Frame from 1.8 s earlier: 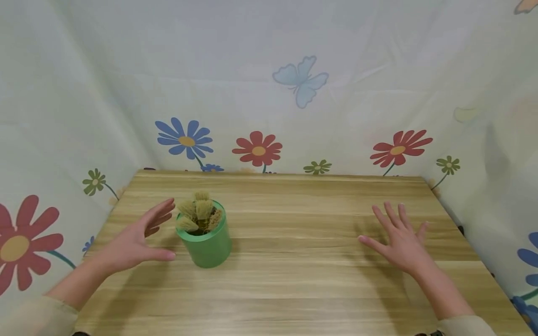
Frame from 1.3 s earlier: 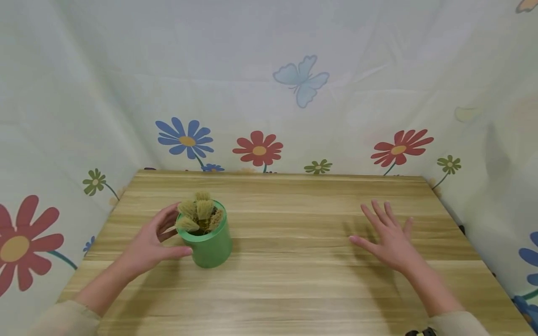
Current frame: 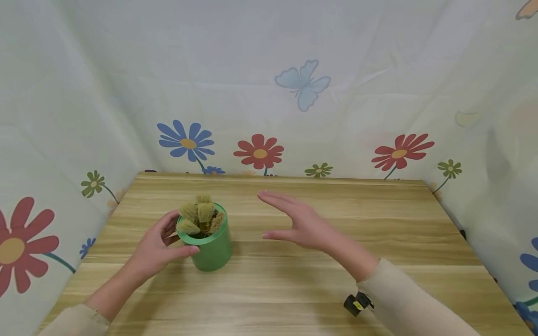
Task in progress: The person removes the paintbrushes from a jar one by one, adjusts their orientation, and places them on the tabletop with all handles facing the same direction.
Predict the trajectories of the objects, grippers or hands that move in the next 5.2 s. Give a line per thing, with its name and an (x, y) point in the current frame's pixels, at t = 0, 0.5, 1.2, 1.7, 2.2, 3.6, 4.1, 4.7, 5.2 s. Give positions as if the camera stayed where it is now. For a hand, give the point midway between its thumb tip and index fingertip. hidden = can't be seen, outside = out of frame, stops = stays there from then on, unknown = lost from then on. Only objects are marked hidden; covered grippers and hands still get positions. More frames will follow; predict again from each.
wide yellow-handled paintbrush: (216, 224) (216, 224) (216, 224) (214, 226) (216, 221) (253, 209) (261, 226) (261, 238) (259, 246)
right hand: (256, 215) (226, 219) (216, 220) (213, 223) (213, 209) (257, 177) (259, 196) (259, 205) (256, 211)

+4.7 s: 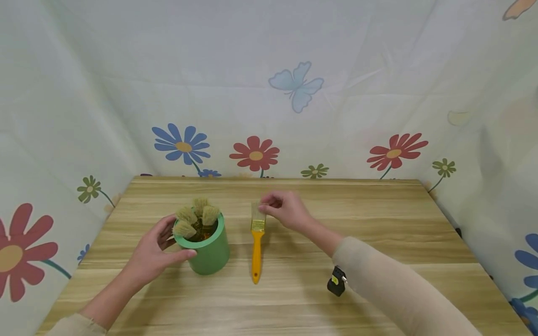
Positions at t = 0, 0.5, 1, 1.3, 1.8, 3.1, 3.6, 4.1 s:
wide yellow-handled paintbrush: (257, 240) (255, 248) (257, 247) (258, 247) (261, 252) stops
right hand: (255, 207) (253, 213) (253, 214) (255, 213) (258, 204) (217, 210) (211, 213) (204, 217)

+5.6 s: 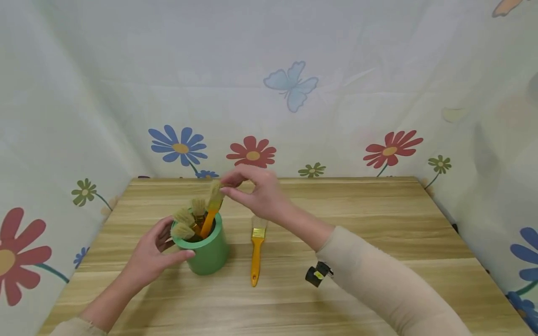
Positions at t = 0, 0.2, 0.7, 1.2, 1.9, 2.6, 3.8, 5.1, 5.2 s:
narrow yellow-handled paintbrush: (212, 211) (217, 208) (243, 191) (268, 216) (280, 236) (281, 243) (282, 248) stops
right hand: (218, 187) (228, 179) (257, 165) (273, 188) (278, 205) (276, 211) (276, 215) (253, 200) (249, 199)

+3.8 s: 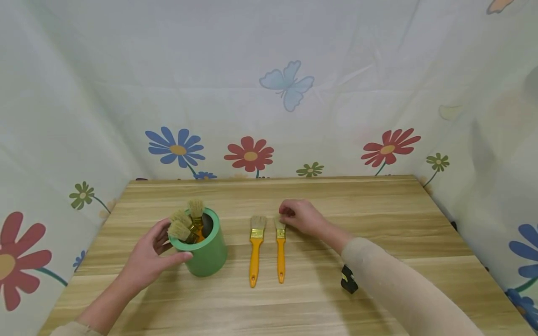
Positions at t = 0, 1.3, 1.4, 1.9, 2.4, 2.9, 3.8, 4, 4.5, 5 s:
narrow yellow-handled paintbrush: (197, 217) (197, 217) (197, 217) (197, 217) (197, 217) (197, 218) (195, 220) (197, 218) (201, 210) (211, 197)
right hand: (275, 216) (251, 200) (247, 200) (219, 203) (200, 203) (192, 204) (188, 202) (190, 198) (199, 183) (215, 168)

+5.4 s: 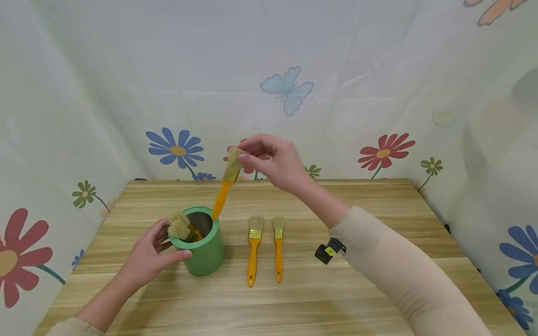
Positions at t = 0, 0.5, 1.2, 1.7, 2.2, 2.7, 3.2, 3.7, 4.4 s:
narrow yellow-handled paintbrush: (227, 185) (252, 183) (283, 205) (293, 224) (298, 237) (299, 244) (298, 247) (300, 247) (298, 223)
right hand: (236, 155) (259, 157) (283, 177) (289, 196) (292, 205) (292, 212) (291, 217) (291, 216) (281, 197)

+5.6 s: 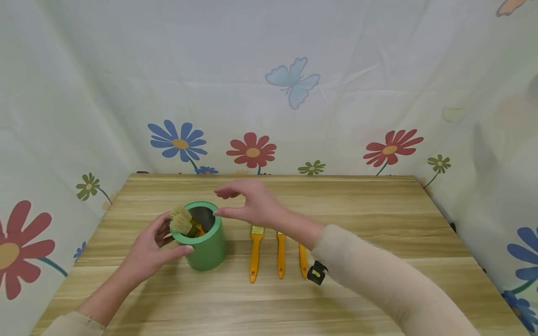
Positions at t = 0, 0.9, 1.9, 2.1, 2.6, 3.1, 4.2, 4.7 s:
yellow-handled paintbrush: (188, 222) (188, 222) (181, 215) (181, 215) (180, 216) (181, 216) (195, 216) (200, 210)
right hand: (212, 203) (189, 214) (180, 221) (180, 218) (178, 220) (175, 222) (192, 206) (198, 192)

